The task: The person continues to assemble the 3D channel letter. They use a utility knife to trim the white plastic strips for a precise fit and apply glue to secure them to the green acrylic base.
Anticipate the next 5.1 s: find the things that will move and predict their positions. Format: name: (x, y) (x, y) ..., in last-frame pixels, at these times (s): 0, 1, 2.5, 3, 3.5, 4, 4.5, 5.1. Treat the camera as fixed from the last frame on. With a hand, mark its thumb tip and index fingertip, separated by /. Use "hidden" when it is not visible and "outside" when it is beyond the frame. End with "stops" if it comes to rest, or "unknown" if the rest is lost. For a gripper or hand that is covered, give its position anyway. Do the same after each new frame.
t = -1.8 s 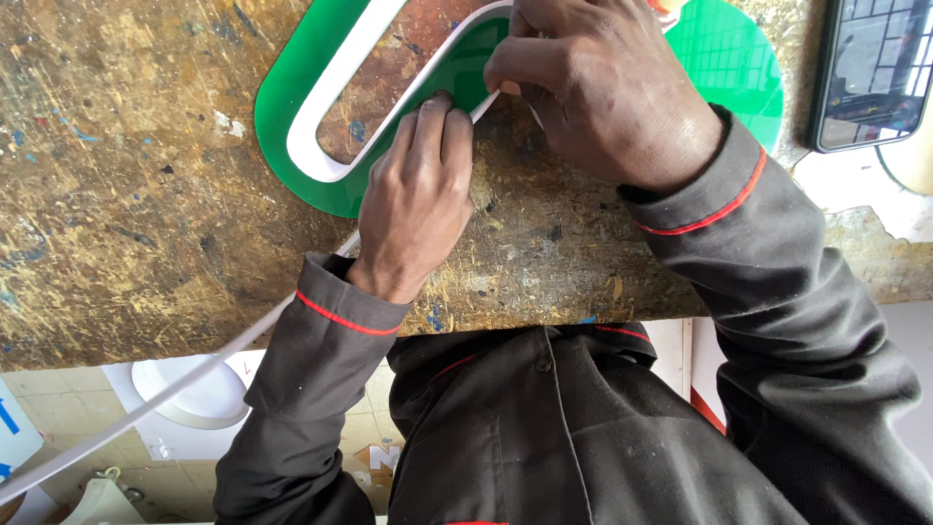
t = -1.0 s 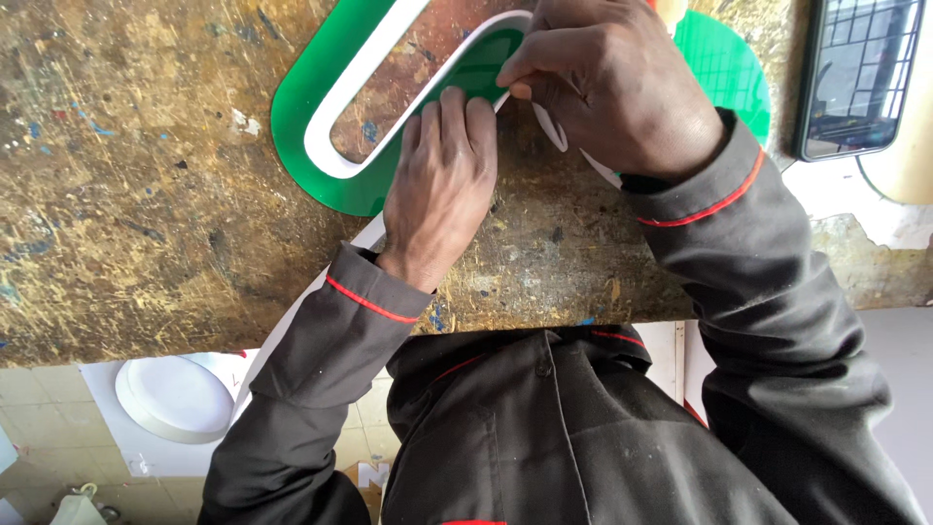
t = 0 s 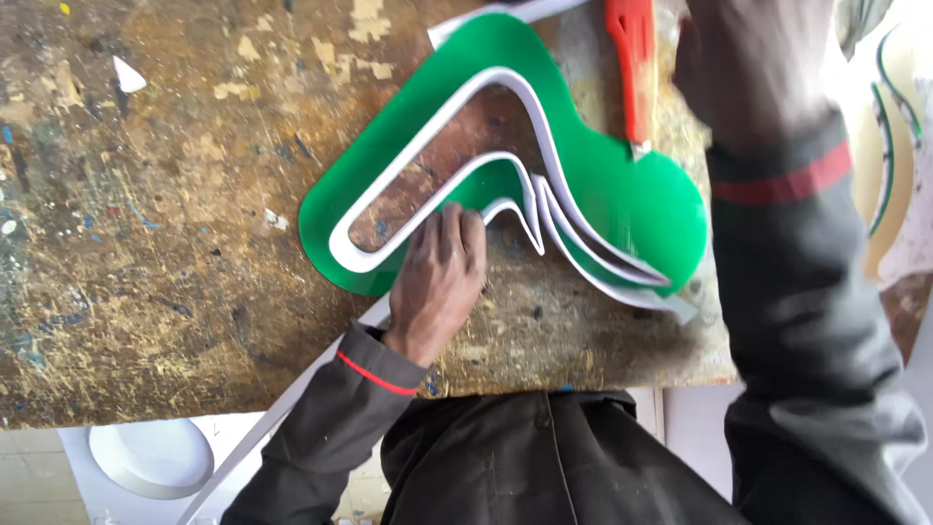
long white plastic strip: (335, 347) (347, 296) (346, 292) (338, 290) (330, 329) (329, 365) stops
white plastic glue bottle with nozzle: hidden (508, 126) (496, 133) (523, 116) (658, 19) (608, 54) (706, 31) (703, 46)
left hand: (471, 227)/(467, 221) (465, 237)/(472, 231) (454, 244)/(463, 239) (449, 241)/(457, 243) (446, 249)/(452, 234) (434, 253)/(444, 241) (439, 250)/(446, 240) (444, 248)/(446, 238)

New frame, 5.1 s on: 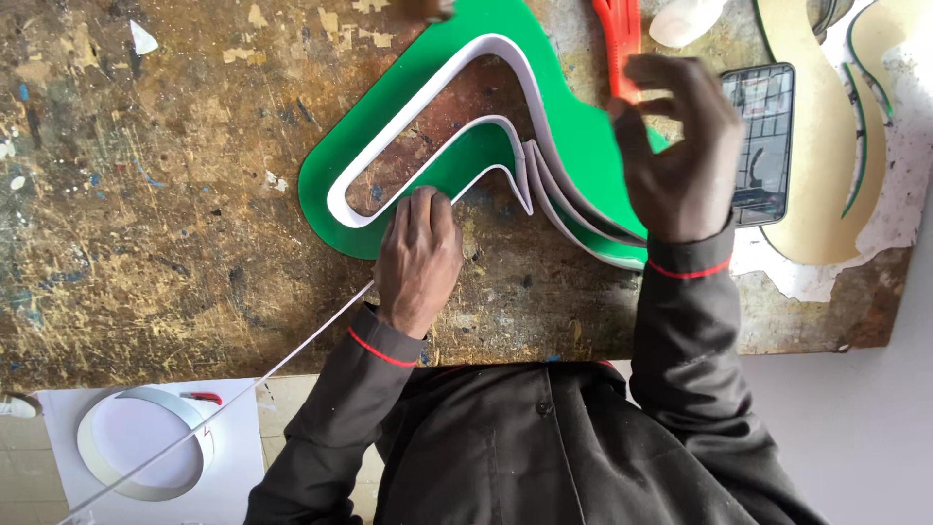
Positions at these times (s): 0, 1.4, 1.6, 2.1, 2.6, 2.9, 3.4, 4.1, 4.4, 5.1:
small brown spray bottle with cream top: hidden (540, 128) (527, 130) (515, 138) (539, 151) (520, 151) (481, 156) (637, 88) (599, 136) (563, 154)
right hand: (619, 100)/(626, 70) (525, 124)/(533, 138) (502, 125)/(542, 150) (506, 128)/(544, 157) (537, 128)/(559, 172) (516, 133)/(554, 164) (456, 154)/(499, 158) (611, 94)/(638, 77) (601, 120)/(614, 89) (520, 207)/(532, 190)

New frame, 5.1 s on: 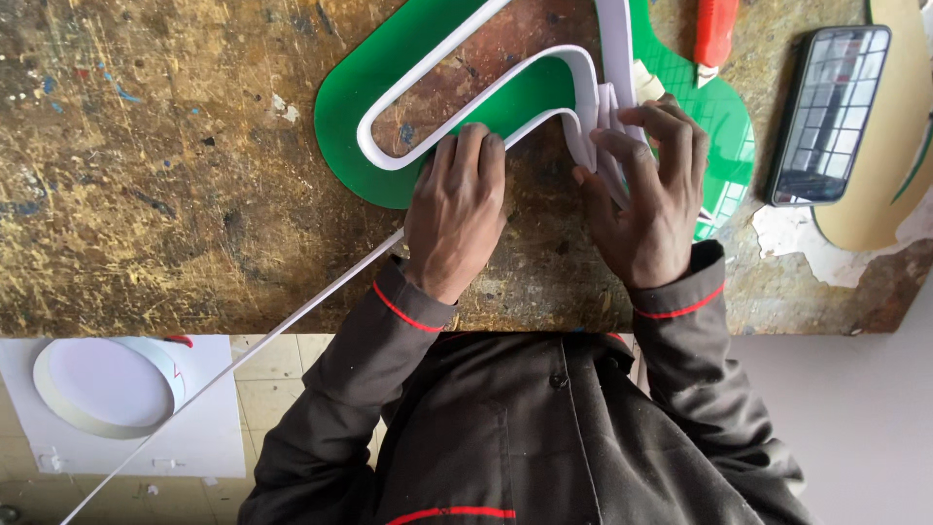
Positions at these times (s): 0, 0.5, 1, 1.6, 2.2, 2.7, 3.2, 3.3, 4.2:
long white plastic strip: (347, 277) (342, 280) (349, 271) (354, 272) (352, 274) (357, 268) (360, 267) (361, 264) (342, 276)
small brown spray bottle with cream top: (653, 96) (684, 160) stops
left hand: (482, 159)/(492, 151) (480, 166)/(489, 161) (484, 163)/(494, 141) (485, 164)/(494, 145) (492, 160)/(495, 145) (494, 154)/(498, 147) (493, 158)/(497, 149) (494, 159)/(498, 147) (459, 187)/(462, 167)
right hand: (582, 159)/(601, 139) (550, 129)/(554, 101) (562, 103)/(554, 109) (543, 117)/(561, 113) (560, 120)/(555, 112) (559, 110)/(562, 112) (575, 88)/(559, 108) (563, 106)/(550, 110) (580, 102)/(559, 116)

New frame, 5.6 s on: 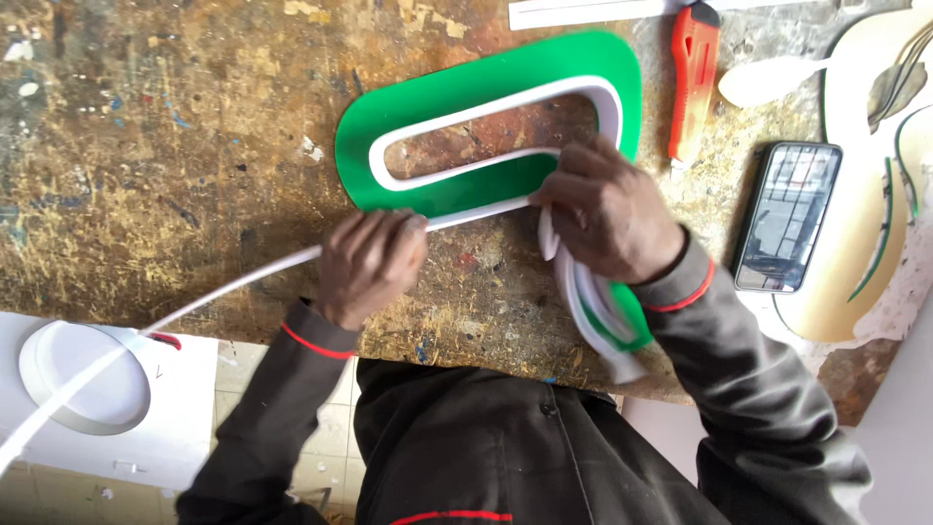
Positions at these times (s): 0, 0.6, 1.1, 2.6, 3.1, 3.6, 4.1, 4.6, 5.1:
long white plastic strip: (292, 260) (261, 227) (254, 220) (271, 196) (275, 194) (289, 205) (277, 201) (275, 188) (273, 189)
white plastic glue bottle with nozzle: (765, 80) (765, 80) (765, 80) (765, 80) (765, 80) (765, 80) (765, 80) (771, 99) (541, 169)
small brown spray bottle with cream top: hidden (648, 243) (648, 243) (648, 243) (648, 243) (637, 261) (671, 55) stops
left hand: (419, 225)/(423, 224) (394, 208)/(413, 214) (408, 208)/(409, 215) (407, 207)/(403, 225) (409, 207)/(405, 221) (426, 209)/(409, 221) (412, 207)/(401, 220) (399, 213)/(407, 212) (405, 215)/(405, 215)
right hand: (553, 202)/(549, 205) (537, 215)/(526, 213) (537, 219)/(525, 216) (537, 224)/(530, 202) (608, 215)/(602, 192) (611, 280)/(663, 240) (758, 103)/(828, 73) (751, 108)/(809, 61) (518, 171)/(538, 145)

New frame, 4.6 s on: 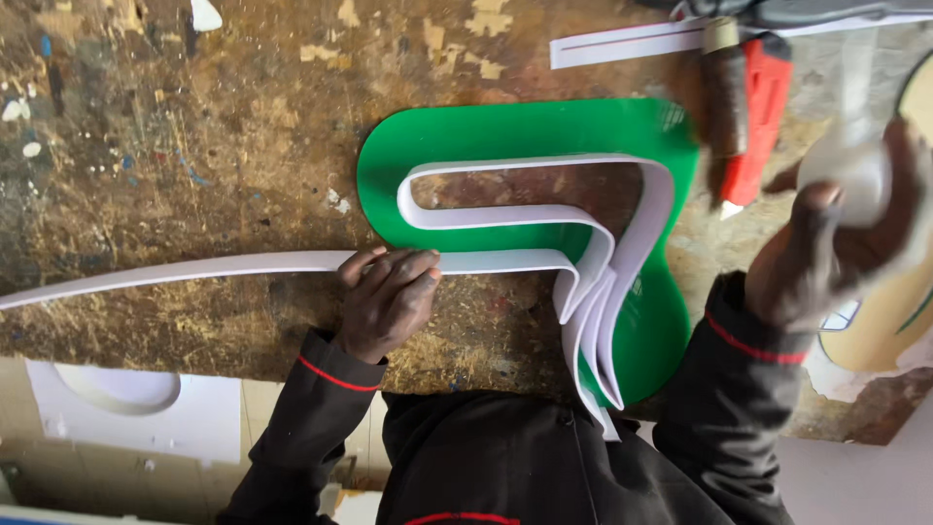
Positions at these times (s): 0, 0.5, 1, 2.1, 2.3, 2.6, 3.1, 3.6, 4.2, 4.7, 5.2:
long white plastic strip: (299, 261) (297, 259) (298, 260) (300, 259) (301, 258) (301, 256) (302, 255) (302, 261) (295, 284) (287, 295) (305, 297)
white plastic glue bottle with nozzle: (845, 168) (585, 250) (508, 238) (543, 220) (551, 217) (574, 213) (540, 222) (581, 225) (696, 289) (695, 285) (778, 248)
left hand: (427, 270)/(437, 278) (433, 271)/(434, 279) (434, 280)/(437, 276) (435, 273)/(431, 279) (434, 274)/(431, 281) (431, 272)/(431, 279) (433, 274)/(433, 276) (427, 270)/(437, 269) (435, 262)/(428, 293) (437, 271)/(433, 299) (450, 272)/(445, 294)
right hand: (824, 184)/(899, 137) (566, 269)/(583, 228) (482, 255)/(493, 223) (510, 229)/(528, 203) (520, 226)/(539, 200) (543, 223)/(564, 195) (509, 234)/(525, 209) (565, 252)/(593, 212) (669, 300)/(709, 286) (665, 294)/(713, 276) (747, 253)/(799, 239)

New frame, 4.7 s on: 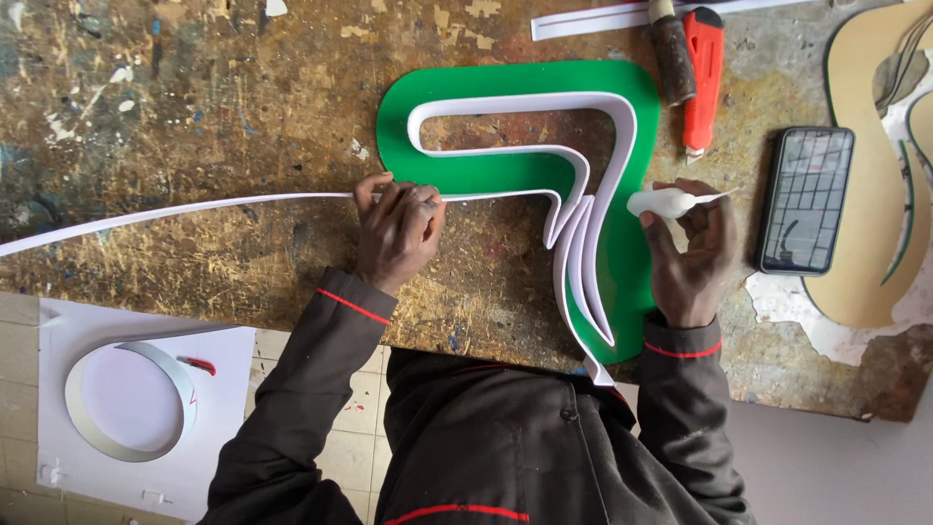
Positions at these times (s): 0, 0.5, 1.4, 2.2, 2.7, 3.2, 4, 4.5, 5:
long white plastic strip: (312, 195) (327, 190) (317, 194) (327, 184) (325, 187) (322, 186) (328, 187) (332, 184) (320, 182)
white plastic glue bottle with nozzle: (665, 203) (738, 162) (768, 45) stops
small brown spray bottle with cream top: (672, 52) (672, 52) (672, 52) (672, 52) (672, 52) (672, 52) (672, 52) (673, 29) (692, 78)
left hand: (439, 194)/(434, 214) (449, 194)/(444, 206) (453, 196)/(438, 207) (459, 165)/(451, 179) (442, 174)/(444, 174) (444, 175)/(440, 185) (459, 173)/(452, 185) (456, 165)/(453, 180) (454, 166)/(447, 180)
right hand: (639, 210)/(677, 188) (706, 170)/(744, 145) (600, 227)/(672, 170) (512, 142)/(514, 139) (521, 149)/(520, 145) (512, 148)/(518, 144) (501, 150)/(517, 143) (655, 72)/(690, 19) (699, 98)/(696, 36)

